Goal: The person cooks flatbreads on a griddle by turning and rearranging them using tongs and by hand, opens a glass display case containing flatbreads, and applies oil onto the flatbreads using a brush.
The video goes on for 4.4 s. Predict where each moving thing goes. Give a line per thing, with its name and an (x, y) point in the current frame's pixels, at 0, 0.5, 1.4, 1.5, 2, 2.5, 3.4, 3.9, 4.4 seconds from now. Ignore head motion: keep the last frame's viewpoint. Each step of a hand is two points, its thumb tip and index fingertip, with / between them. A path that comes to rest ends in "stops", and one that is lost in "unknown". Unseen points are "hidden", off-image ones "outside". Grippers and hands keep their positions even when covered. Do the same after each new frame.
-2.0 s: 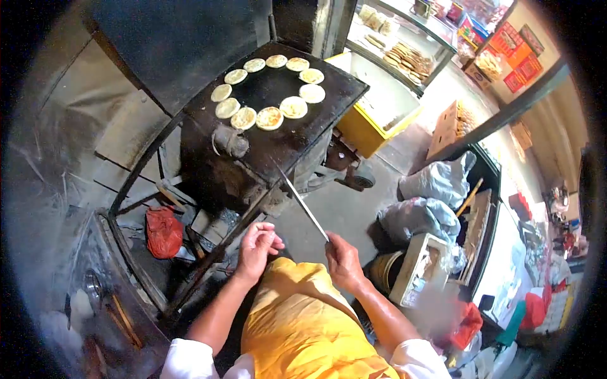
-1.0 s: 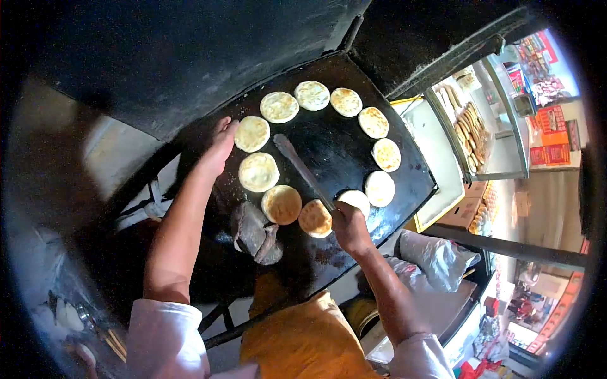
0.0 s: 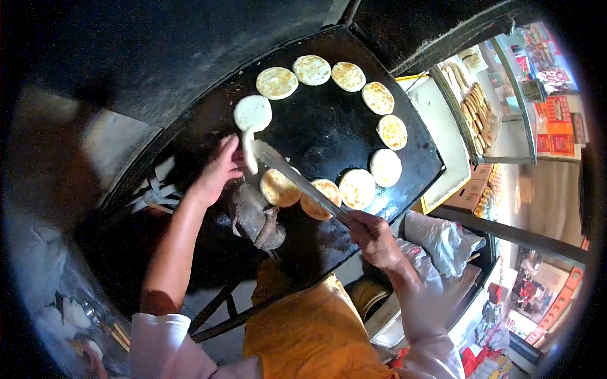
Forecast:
long metal tongs: (300, 182) (353, 205) (371, 262) (366, 260) (378, 253) (398, 251) (408, 242) (429, 210) (444, 194)
round flatbread: (358, 189) (358, 189) (358, 189) (358, 189) (358, 189) (364, 191) (358, 205) stops
left hand: (234, 137)/(238, 139) (250, 182)/(249, 169) (279, 180)/(269, 158) (304, 192)/(300, 170) (326, 182)/(315, 163) (382, 187)/(377, 170) (336, 216)/(348, 188) (391, 166)/(377, 151) (388, 162)/(371, 153)
right hand: (352, 224)/(345, 216) (399, 245)/(393, 232) (394, 298)/(389, 296) (386, 297)/(381, 294) (391, 294)/(384, 291) (403, 287)/(399, 279) (416, 281)/(414, 273) (446, 234)/(441, 234) (461, 224)/(456, 221)

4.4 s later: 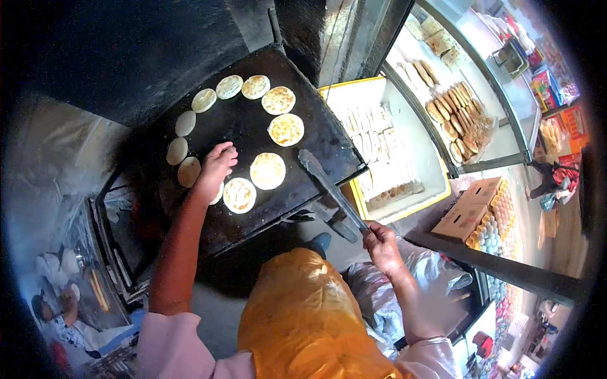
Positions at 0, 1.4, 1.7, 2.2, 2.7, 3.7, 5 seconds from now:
long metal tongs: (334, 191) (307, 114) (301, 95) (270, 84) (239, 84) (287, 107) (327, 242)
round flatbread: (278, 100) (280, 105) (290, 107) stops
round flatbread: (229, 87) (229, 87) (229, 87) (233, 87) (232, 80) (242, 85) (242, 85)
left hand: (234, 149)/(234, 145) (272, 81)/(273, 92) (241, 74)/(243, 81) (227, 68)/(231, 78) (219, 59)/(223, 73) (182, 95)/(182, 96) (215, 280)/(219, 281)
right hand: (367, 235)/(358, 230) (340, 151)/(334, 151) (328, 124)/(326, 124) (300, 108)/(298, 107) (269, 100)/(267, 101) (315, 152)/(309, 136) (347, 287)/(345, 276)

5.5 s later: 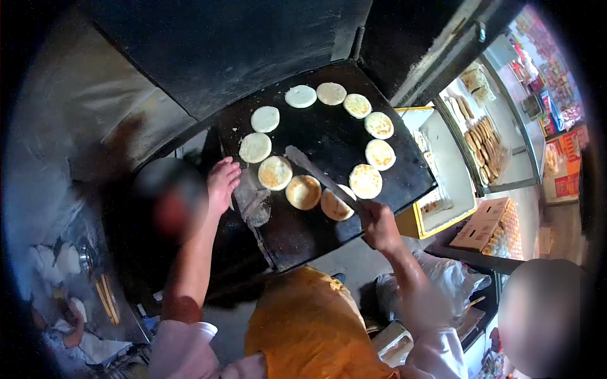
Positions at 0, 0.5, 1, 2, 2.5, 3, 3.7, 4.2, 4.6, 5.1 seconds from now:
long metal tongs: (323, 178) (292, 150) (354, 197) (299, 128) (357, 157) (364, 171) (319, 118) (366, 167) (355, 135) (335, 118)
round flatbread: (266, 119) (266, 119) (266, 119) (263, 110) (291, 134) (297, 146) stops
round flatbread: (255, 148) (251, 143) (249, 147) (323, 162) stops
round flatbread: (331, 93) (331, 93) (331, 93) (331, 93) (331, 93) (331, 93) (331, 93) (331, 93) (334, 93) (298, 100)
round flatbread: (301, 96) (301, 96) (301, 96) (301, 96) (301, 96) (301, 96) (303, 88) (326, 126) stops
left hand: (229, 163)/(232, 159) (239, 138)/(237, 139) (240, 144)/(242, 131) (258, 99)/(252, 106) (273, 128)/(270, 128) (287, 130)/(289, 120) (308, 82)/(292, 78) (304, 91)/(302, 90) (322, 89)/(328, 88) (282, 98)/(283, 97)
right hand: (366, 212)/(361, 208) (328, 168)/(326, 167) (380, 240)/(375, 239) (325, 155)/(321, 154) (384, 196)/(382, 189) (393, 210)/(392, 201) (337, 149)/(333, 151) (383, 209)/(379, 205) (373, 173)/(369, 170) (358, 145)/(356, 147)

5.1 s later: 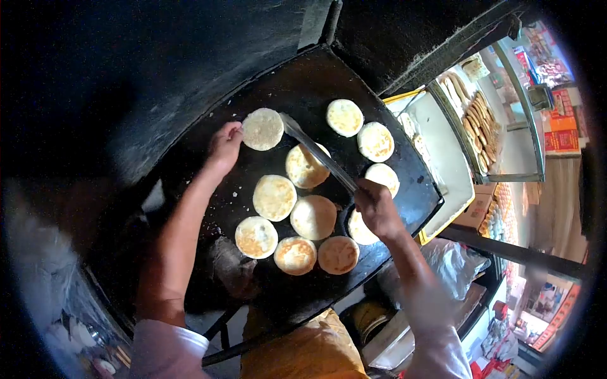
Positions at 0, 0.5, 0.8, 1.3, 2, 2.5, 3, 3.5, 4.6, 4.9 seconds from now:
long metal tongs: (321, 154) (344, 178) (340, 201) (382, 231) (318, 144) (349, 150) (378, 164) (414, 223) (359, 137) (391, 212)
round flatbread: (256, 237) (256, 237) (256, 237) (256, 237) (256, 237) (230, 208) stops
round flatbread: (295, 255) (295, 255) (295, 255) (295, 255) (295, 255) (295, 255) (300, 258) (302, 261) (280, 255) (284, 254)
round flatbread: (381, 179) (381, 179) (381, 179) (381, 179) (381, 179) (381, 179) (381, 179) (381, 179) (299, 109) (295, 107)
round flatbread: (376, 141) (376, 141) (376, 141) (376, 141) (376, 141) (376, 141) (336, 131) (256, 128) stops
round flatbread: (344, 117) (344, 117) (344, 117) (344, 117) (259, 126) (228, 156) stops
round flatbread: (263, 129) (265, 129) (268, 129) (320, 168) (313, 182) stops
round flatbread: (307, 165) (307, 165) (307, 165) (354, 194) (356, 205) stops
left hand: (239, 128)/(239, 124) (231, 144)/(226, 133) (255, 142)/(264, 130) (301, 178)/(318, 170) (242, 254)/(217, 217) (219, 196)/(199, 164) (299, 290)/(296, 255) (299, 281)/(295, 251) (269, 295)/(261, 276) (311, 296)/(313, 277)
right hand: (359, 194)/(355, 194) (386, 233)/(383, 218) (391, 244)/(387, 230) (417, 276)/(416, 263) (370, 182)/(365, 166) (391, 202)/(389, 188) (401, 213)/(399, 198) (425, 272)/(426, 263) (397, 172)/(398, 161) (420, 266)/(418, 258)

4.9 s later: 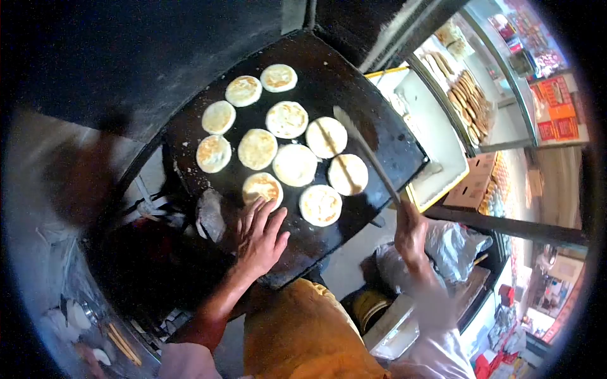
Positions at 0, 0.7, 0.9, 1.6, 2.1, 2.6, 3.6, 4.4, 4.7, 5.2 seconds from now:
long metal tongs: (367, 154) (376, 188) (363, 237) (360, 230) (328, 167) (335, 134) (391, 181) (362, 231) (343, 219) (368, 215)
round flatbread: (321, 205) (321, 205) (321, 206) (321, 184) (323, 169) stops
round flatbread: (348, 174) (333, 148) (332, 147) (332, 147) (332, 147) (332, 147) (356, 135) (355, 128) stops
round flatbread: (326, 136) (326, 136) (326, 136) (326, 136) (326, 136) (317, 96) (335, 93) stops
left hand: (290, 237)/(290, 213) (269, 168)/(250, 139) (268, 207)/(258, 168) (206, 168)/(195, 159) (235, 186)/(226, 165) (252, 218)/(244, 190) (292, 266)/(291, 249) (293, 173)/(286, 153) (259, 195)/(247, 171) (252, 196)/(228, 157)
right hand: (404, 209)/(401, 202) (396, 244)/(397, 232) (399, 283)/(397, 269) (391, 286)/(389, 272) (367, 226)/(365, 216) (375, 182)/(372, 166) (411, 233)/(411, 225) (392, 279)/(392, 271) (372, 259)/(371, 250) (393, 267)/(393, 257)

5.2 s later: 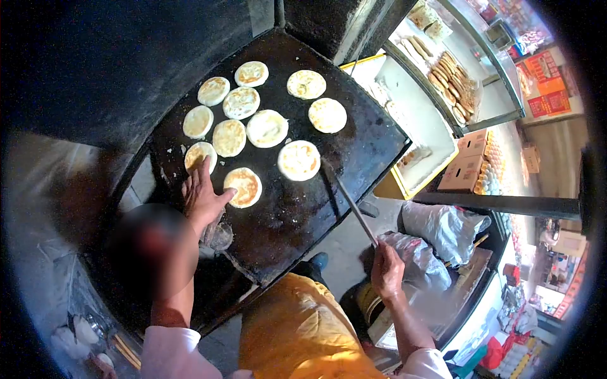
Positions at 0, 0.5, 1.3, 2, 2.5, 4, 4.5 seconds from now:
long metal tongs: (350, 201) (361, 152) (344, 191) (359, 316) (341, 343) (361, 358) (329, 342)
round flatbread: (327, 116) (313, 122) (308, 125) stops
left hand: (231, 192)/(205, 156) (209, 178)/(188, 151) (233, 205)/(223, 160) (274, 336)/(275, 327) (252, 334)/(249, 324) (244, 361)/(227, 351) (234, 356)/(229, 349)
right hand: (381, 252)/(380, 242) (394, 198)/(393, 189) (375, 263)/(376, 254) (363, 338)/(363, 337) (338, 360)/(336, 360) (353, 376)/(352, 375) (337, 361)/(335, 363)

